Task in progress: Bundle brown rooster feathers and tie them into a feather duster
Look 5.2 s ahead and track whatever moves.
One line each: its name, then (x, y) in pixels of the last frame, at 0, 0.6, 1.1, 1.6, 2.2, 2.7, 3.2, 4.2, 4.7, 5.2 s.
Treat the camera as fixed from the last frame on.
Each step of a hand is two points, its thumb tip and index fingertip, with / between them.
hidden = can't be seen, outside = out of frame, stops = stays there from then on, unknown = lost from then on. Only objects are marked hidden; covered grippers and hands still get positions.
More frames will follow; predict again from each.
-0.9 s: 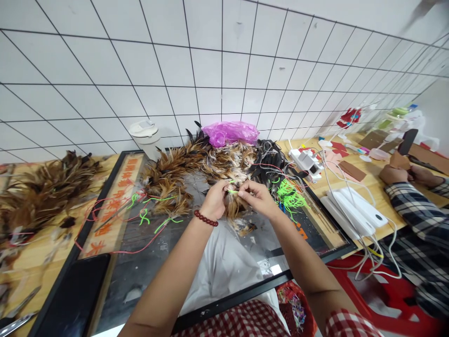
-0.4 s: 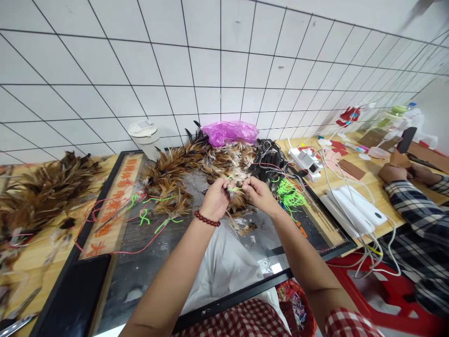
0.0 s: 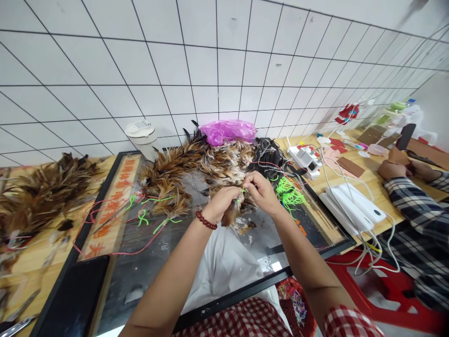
small feather bundle with green string: (234, 208) (248, 216) (237, 205) (239, 209) (234, 198) stops
left hand: (241, 192)/(237, 200) (250, 198)/(241, 204) (236, 188)/(232, 196) (232, 187)/(229, 194) (237, 181)/(237, 179) (234, 180)/(236, 182) (236, 180)/(232, 186) (238, 185)/(238, 190) (236, 185)/(238, 188) (238, 186)/(238, 186)
right hand: (246, 184)/(246, 188) (240, 187)/(243, 192) (238, 194)/(239, 190) (235, 197)/(238, 195) (236, 187)/(238, 187) (241, 187)/(239, 187) (242, 185)/(242, 188) (236, 189)/(238, 185) (239, 186)/(237, 178) (242, 186)/(238, 189)

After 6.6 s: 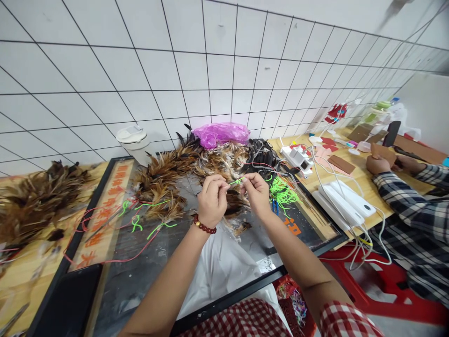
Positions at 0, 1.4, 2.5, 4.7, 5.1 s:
brown feather duster with black tip: (168, 166) (168, 166) (151, 144) (139, 85) (113, 36)
small feather bundle with green string: (234, 199) (224, 206) (179, 225) outside outside
long red binding string: (109, 261) (109, 261) (109, 261) hidden (253, 271)
left hand: (225, 187)/(228, 187) (225, 202)/(224, 207) (110, 189)/(109, 188) (188, 181)/(182, 186) (179, 195)/(172, 203)
right hand: (243, 178)/(242, 180) (228, 197)/(227, 199) (188, 259)/(173, 253) unknown

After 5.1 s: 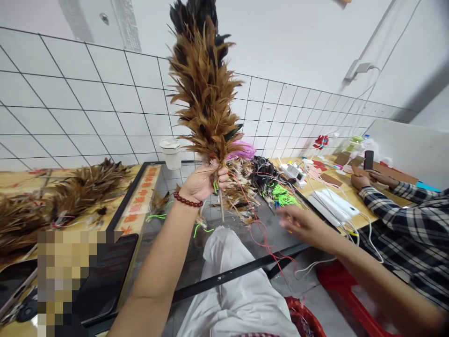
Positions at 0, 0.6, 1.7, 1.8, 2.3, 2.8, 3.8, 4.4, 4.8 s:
brown feather duster with black tip: (205, 89) (183, 106) (177, 114) (173, 118) (175, 103) (200, 115) (214, 116) (198, 112) (198, 104)
long red binding string: (263, 234) (258, 244) (264, 205) (254, 218) (271, 212) (290, 199) (305, 196) (313, 199) (283, 231)
left hand: (223, 164)/(219, 168) (222, 162)/(223, 164) (207, 159)/(210, 161) (208, 159)/(211, 161) (190, 150)/(201, 162) (192, 151)/(202, 163) (207, 160)/(205, 167) (198, 153)/(200, 164) (204, 155)/(202, 165)
right hand: (273, 220)/(267, 207) (234, 190)/(235, 195) (260, 208)/(257, 211) (251, 218)/(250, 223) (275, 218)/(272, 221) (297, 204)/(294, 205) (315, 201)/(313, 202) (324, 203)/(322, 202) (303, 242)/(299, 243)

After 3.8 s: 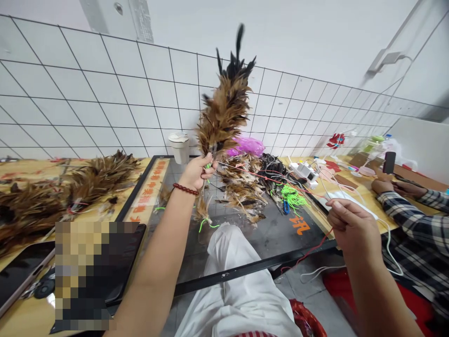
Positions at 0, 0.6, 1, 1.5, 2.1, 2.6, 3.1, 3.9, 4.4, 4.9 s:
brown feather duster with black tip: (224, 108) (209, 103) (208, 93) (220, 93) (241, 110) (207, 104) (201, 107) (218, 108) (232, 109) (246, 111)
long red binding string: (319, 197) (328, 200) (292, 232) (251, 220) (257, 220) (251, 206) (253, 206) (248, 230) (264, 229) (265, 233)
left hand: (215, 153)/(213, 161) (206, 146)/(208, 157) (213, 148)/(211, 158) (220, 149)/(222, 159) (219, 152)/(216, 161) (215, 150)/(215, 161) (208, 146)/(204, 161) (224, 156)/(219, 165) unknown
right hand: (332, 203)/(328, 203) (343, 204)/(339, 204) (315, 245)/(310, 246) (225, 168)/(226, 173) (241, 156)/(239, 162) (240, 166)/(234, 171) (247, 164)/(243, 170) (221, 165)/(224, 165) (230, 164)/(229, 169) (237, 160)/(237, 156)

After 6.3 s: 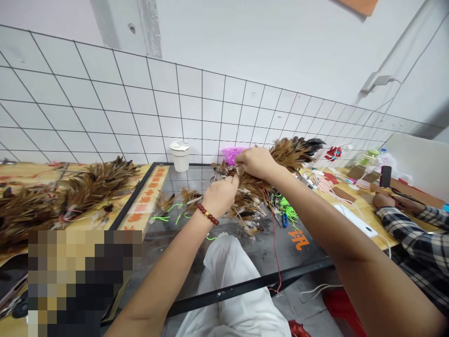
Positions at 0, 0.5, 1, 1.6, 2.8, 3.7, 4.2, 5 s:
brown feather duster with black tip: (277, 159) (248, 180) (245, 132) (216, 128) (190, 127) (186, 138) (206, 139) (217, 149)
small feather bundle with green string: (210, 233) (210, 233) (210, 233) (210, 233) (228, 195) (208, 189) (194, 185) (203, 188)
long red binding string: (274, 229) (279, 212) (326, 212) (256, 265) hidden (233, 257) (222, 259) (225, 266)
left hand: (230, 187)/(235, 178) (195, 191)/(206, 181) (175, 196)/(165, 203) (200, 190)/(192, 197) (191, 197)/(186, 205) (189, 194)/(185, 201) (195, 200)/(194, 204) (202, 199)/(199, 206)
right hand: (241, 163)/(239, 165) (249, 156)/(253, 155) (311, 194)/(307, 199) (279, 276)/(272, 276) (222, 202)/(224, 206) unknown

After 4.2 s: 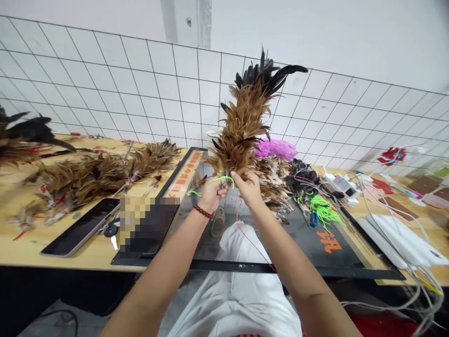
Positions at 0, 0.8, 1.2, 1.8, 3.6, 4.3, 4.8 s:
brown feather duster with black tip: (244, 122) (253, 134) (244, 131) (259, 145) (245, 100) (254, 121) (224, 111)
small feather bundle with green string: (228, 165) (235, 169) (233, 168) (238, 170) hidden hidden hidden
long red binding string: (247, 236) (249, 242) (248, 240) (288, 252) (309, 228) (265, 240) (246, 243)
left hand: (227, 179)/(226, 182) (234, 179)/(230, 186) (232, 178)/(227, 186) (231, 184)/(232, 189) (228, 156)/(222, 161) (231, 164)/(228, 174) (211, 167)/(205, 175)
right hand: (231, 173)/(235, 181) (235, 179)/(238, 181) (231, 185)/(234, 181) (245, 185)/(245, 186) (338, 229)/(337, 223) (259, 182)/(254, 188) (234, 192)/(228, 197)

